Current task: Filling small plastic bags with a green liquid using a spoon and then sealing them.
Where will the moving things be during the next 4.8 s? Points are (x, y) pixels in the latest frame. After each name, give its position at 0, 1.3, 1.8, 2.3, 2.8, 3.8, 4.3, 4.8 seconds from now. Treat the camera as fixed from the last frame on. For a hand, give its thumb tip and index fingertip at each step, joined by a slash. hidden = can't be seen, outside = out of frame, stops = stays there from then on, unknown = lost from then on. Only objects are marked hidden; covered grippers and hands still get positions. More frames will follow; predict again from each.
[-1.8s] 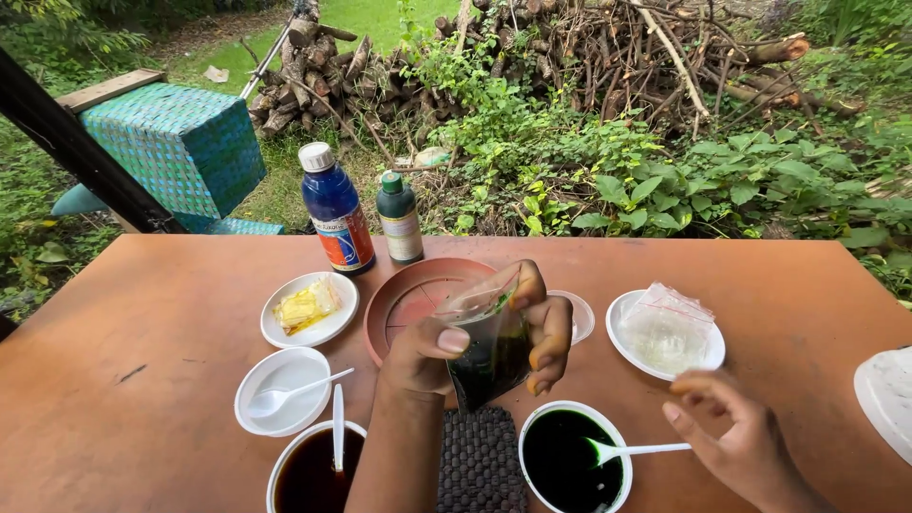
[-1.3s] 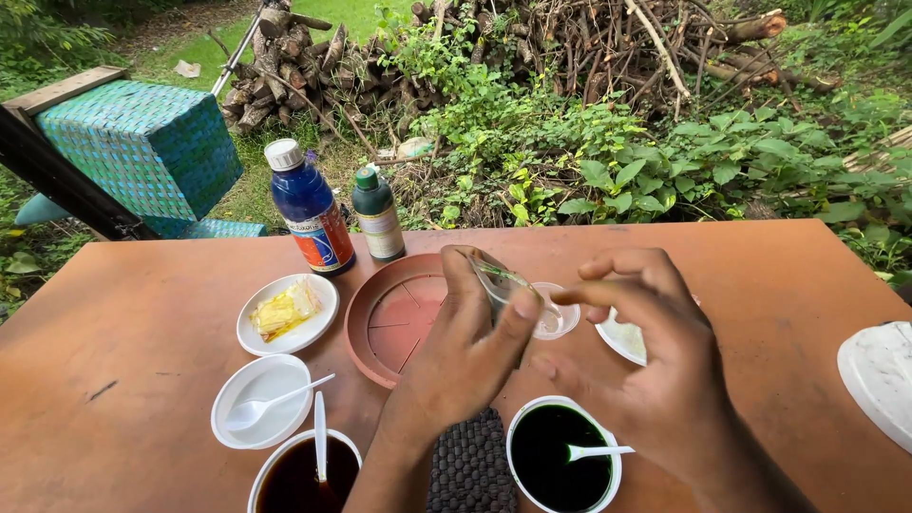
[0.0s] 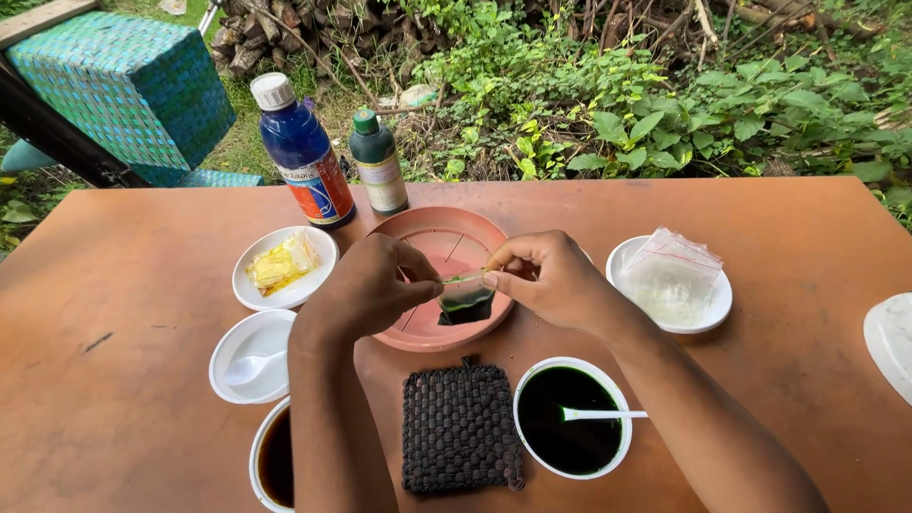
small clear zip bag: (466, 298) (455, 332) stops
small clear zip bag: hidden hidden hidden hidden hidden hidden (567, 354) (560, 382)
left hand: (437, 288)/(440, 291) (446, 287)/(437, 288) (460, 280)/(442, 277) (452, 286)/(446, 303) (453, 275)/(445, 291) (460, 282)/(449, 301) (588, 328)/(570, 272) (575, 402)/(575, 369)
right hand: (496, 279)/(486, 279) (488, 348)/(486, 346) (496, 355)/(498, 342) (666, 252)/(661, 245) (688, 275)/(698, 265) (696, 268)/(702, 266) (599, 328)/(607, 319) (575, 329)/(576, 359)

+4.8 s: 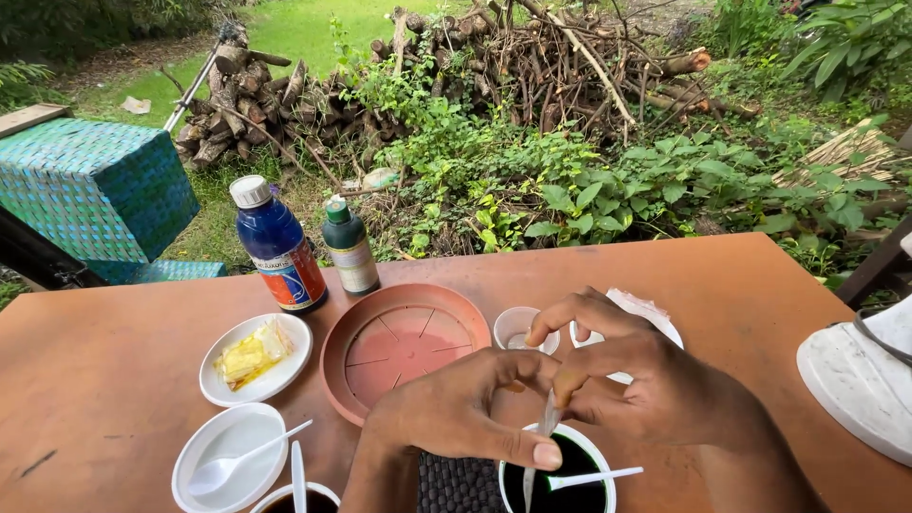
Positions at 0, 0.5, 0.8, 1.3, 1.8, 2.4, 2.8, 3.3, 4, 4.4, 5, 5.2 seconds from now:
small clear zip bag: (542, 439) (557, 445) (574, 445) (589, 455) (551, 423) (555, 417) (562, 401) (564, 405) (548, 367) (561, 397) (552, 411) (554, 413)
left hand: (557, 456)/(553, 426) (559, 371)/(557, 361) (581, 404)/(589, 393) (573, 401)/(572, 407) (550, 425)/(557, 360) (581, 415)/(590, 394) (599, 427)/(572, 378) (607, 411)/(576, 394) (586, 370)/(568, 356) (616, 412)/(581, 388) (614, 420)/(576, 401) (616, 417)/(584, 408)
right hand: (549, 388)/(553, 415) (581, 400)/(576, 403) (573, 403)/(584, 396) (573, 398)/(576, 397) (581, 401)/(581, 395) (588, 406)/(585, 403) (571, 402)/(574, 405) (562, 416)/(589, 419) (559, 402)/(573, 383) (568, 453)/(610, 424) (579, 485)/(616, 429) (580, 488)/(575, 456)

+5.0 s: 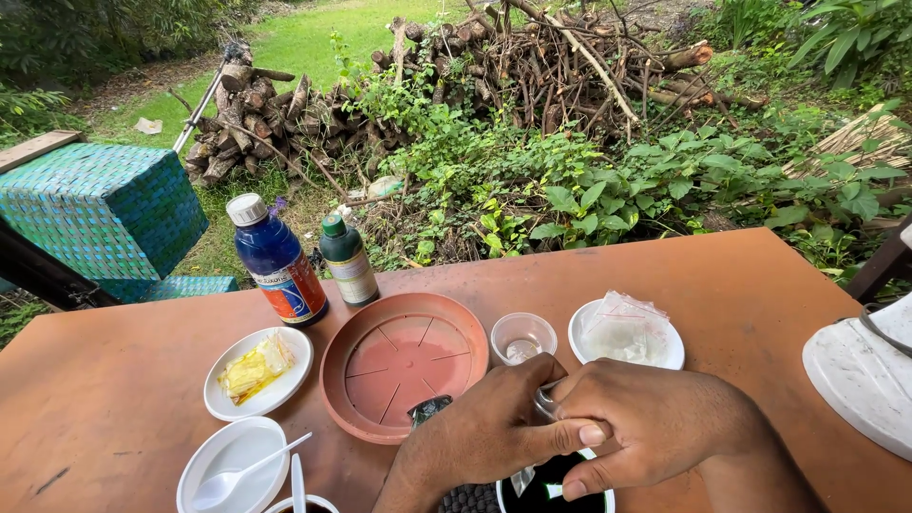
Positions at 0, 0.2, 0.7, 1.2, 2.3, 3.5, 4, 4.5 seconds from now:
small clear zip bag: (539, 420) (540, 423) (544, 405) (553, 408) (554, 417) (527, 393) (525, 443) (475, 501)
white plastic spoon: (556, 490) (556, 490) (556, 490) (556, 490) (556, 490) (556, 490) (556, 490) (602, 501)
left hand: (597, 429)/(564, 410) (599, 426)/(571, 416) (599, 428)/(565, 399) (608, 437)/(576, 409) (598, 473)/(567, 416) (573, 431)/(546, 376) (575, 480)/(531, 442) (487, 494)/(486, 486)
right hand: (564, 495)/(605, 437) (564, 499)/(564, 465) (565, 501)/(592, 437) outside/(586, 457) outside/(592, 463) (632, 383)/(605, 352) (606, 475)/(592, 435) (604, 492)/(577, 452)

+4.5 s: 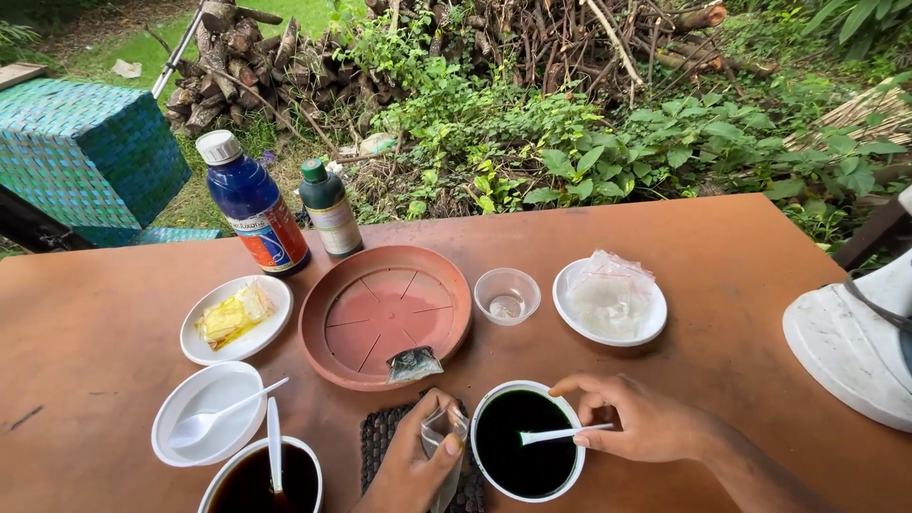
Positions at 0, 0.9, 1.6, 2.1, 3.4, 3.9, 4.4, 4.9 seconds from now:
small clear zip bag: (445, 442) (462, 402) (450, 417) (455, 414) (462, 416) (465, 415) (465, 415) (473, 424)
white plastic spoon: (563, 433) (542, 385) (523, 364) (536, 350) (521, 325) (517, 326) (520, 331) (508, 323)
left hand: (456, 435)/(457, 429) (497, 405)/(466, 382) (485, 424)/(457, 396) (488, 416)/(468, 398) (495, 430)/(465, 402) (497, 431)/(469, 399) (495, 429)/(464, 400) (505, 444)/(475, 408)
right hand: (573, 439)/(551, 401) (568, 394)/(566, 392) (576, 380)/(555, 392) (597, 360)/(579, 373) (601, 360)/(586, 378) (594, 362)/(580, 383) (606, 356)/(592, 374) (622, 337)/(603, 354)

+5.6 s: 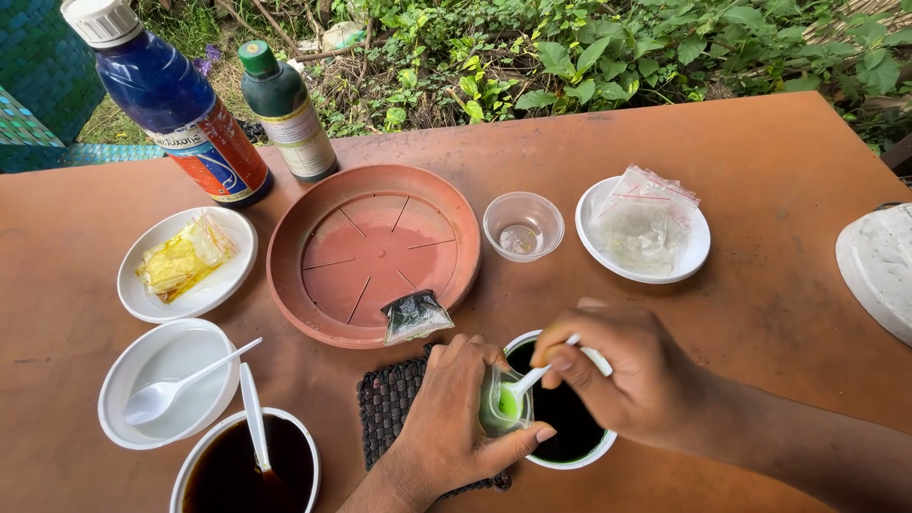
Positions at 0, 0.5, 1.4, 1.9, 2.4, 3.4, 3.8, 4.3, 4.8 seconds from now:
small clear zip bag: (503, 403) (498, 398) (491, 380) (492, 379) (492, 381) (497, 391) (506, 404) (512, 412) (522, 422)
white plastic spoon: (533, 378) (585, 327) (571, 353) (576, 368) (590, 381) (598, 381) (610, 378) (602, 378) (591, 390)
left hand: (548, 431)/(503, 374) (540, 416)/(498, 372) (528, 402)/(496, 354) (531, 398)/(499, 356) (530, 396)/(500, 359) (536, 411)/(506, 367) (540, 433)/(519, 379) (549, 446)/(524, 383) (555, 448)/(534, 385)
right hand: (553, 354)/(541, 363) (653, 264)/(623, 289) (635, 308)/(606, 325) (631, 315)/(604, 338) (629, 317)/(612, 349) (636, 310)/(621, 342) (665, 311)/(646, 337) (670, 323)/(643, 342) (654, 370)/(624, 382)

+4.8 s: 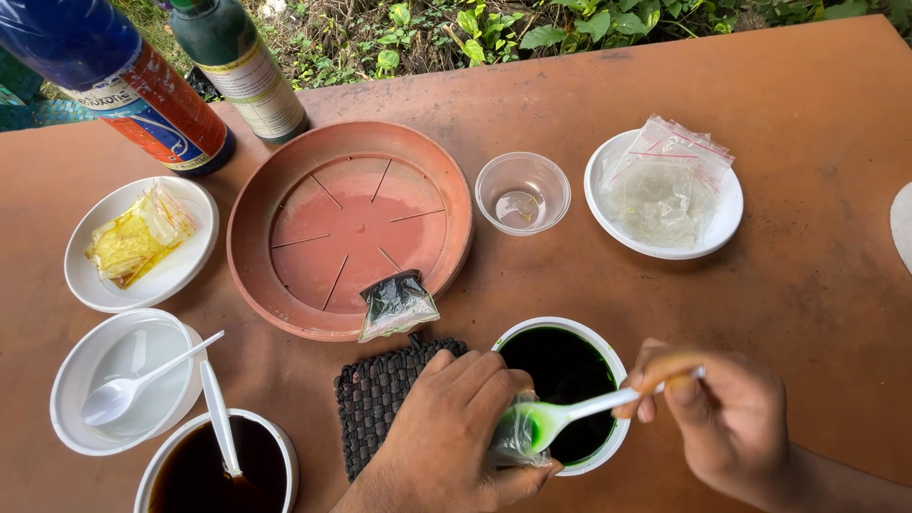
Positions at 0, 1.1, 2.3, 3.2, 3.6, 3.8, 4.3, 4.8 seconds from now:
small clear zip bag: (516, 435) (481, 394) (484, 401) (494, 413) (498, 418) (505, 422) (511, 428) (511, 430)
white plastic spoon: (598, 403) (594, 334) (595, 372) (600, 374) (606, 375) (615, 376) (616, 378) (607, 384)
left hand: (554, 466)/(531, 392) (527, 415)/(488, 367) (531, 427)/(496, 370) (543, 446)/(506, 377) (549, 459)/(510, 382) (555, 466)/(519, 384) (556, 469)/(524, 392) (557, 468)/(528, 394)
right hand: (678, 387)/(638, 392) (681, 281)/(648, 300) (653, 294)/(623, 330) (656, 292)/(629, 329) (666, 290)/(640, 325) (684, 296)/(659, 327) (703, 304)/(668, 336) (699, 326)/(657, 346)

